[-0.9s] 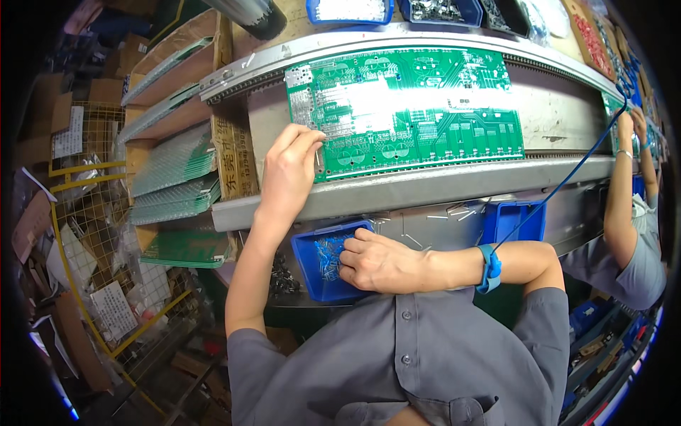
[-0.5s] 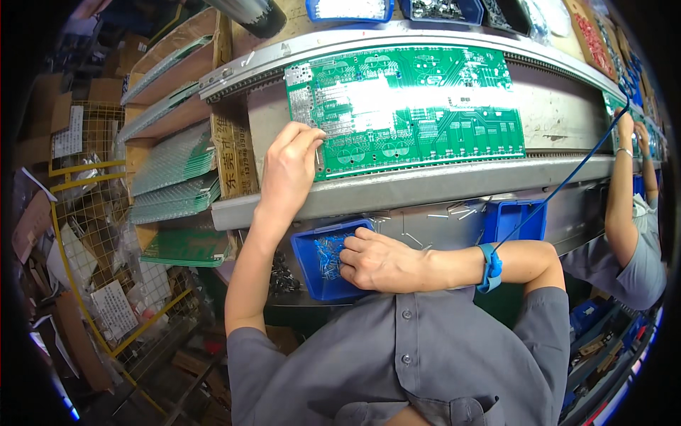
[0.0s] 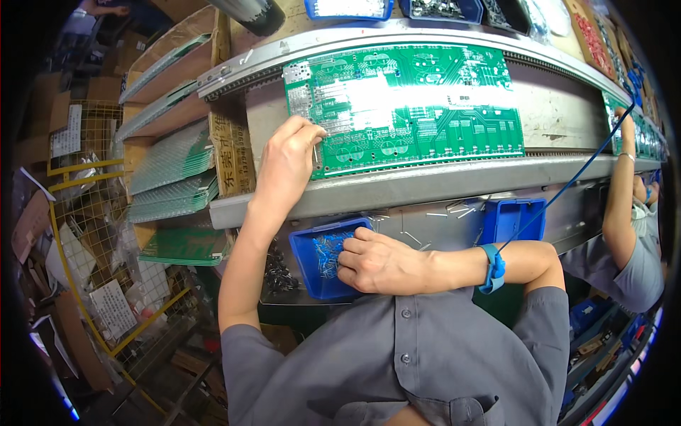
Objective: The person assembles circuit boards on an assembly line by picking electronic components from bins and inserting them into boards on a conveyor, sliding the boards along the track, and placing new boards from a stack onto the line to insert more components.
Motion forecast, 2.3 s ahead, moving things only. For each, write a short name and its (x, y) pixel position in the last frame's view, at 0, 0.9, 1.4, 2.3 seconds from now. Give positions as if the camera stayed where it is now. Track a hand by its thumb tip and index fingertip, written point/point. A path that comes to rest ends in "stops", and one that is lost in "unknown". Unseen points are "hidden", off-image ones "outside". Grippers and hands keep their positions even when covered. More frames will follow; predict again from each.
left hand: (316, 138)/(320, 132) (349, 268)/(351, 254) (346, 260)/(349, 254) (329, 170)/(331, 165)
right hand: (357, 278)/(359, 273) (380, 125)/(375, 119) (378, 128)/(374, 124) (348, 286)/(346, 283)

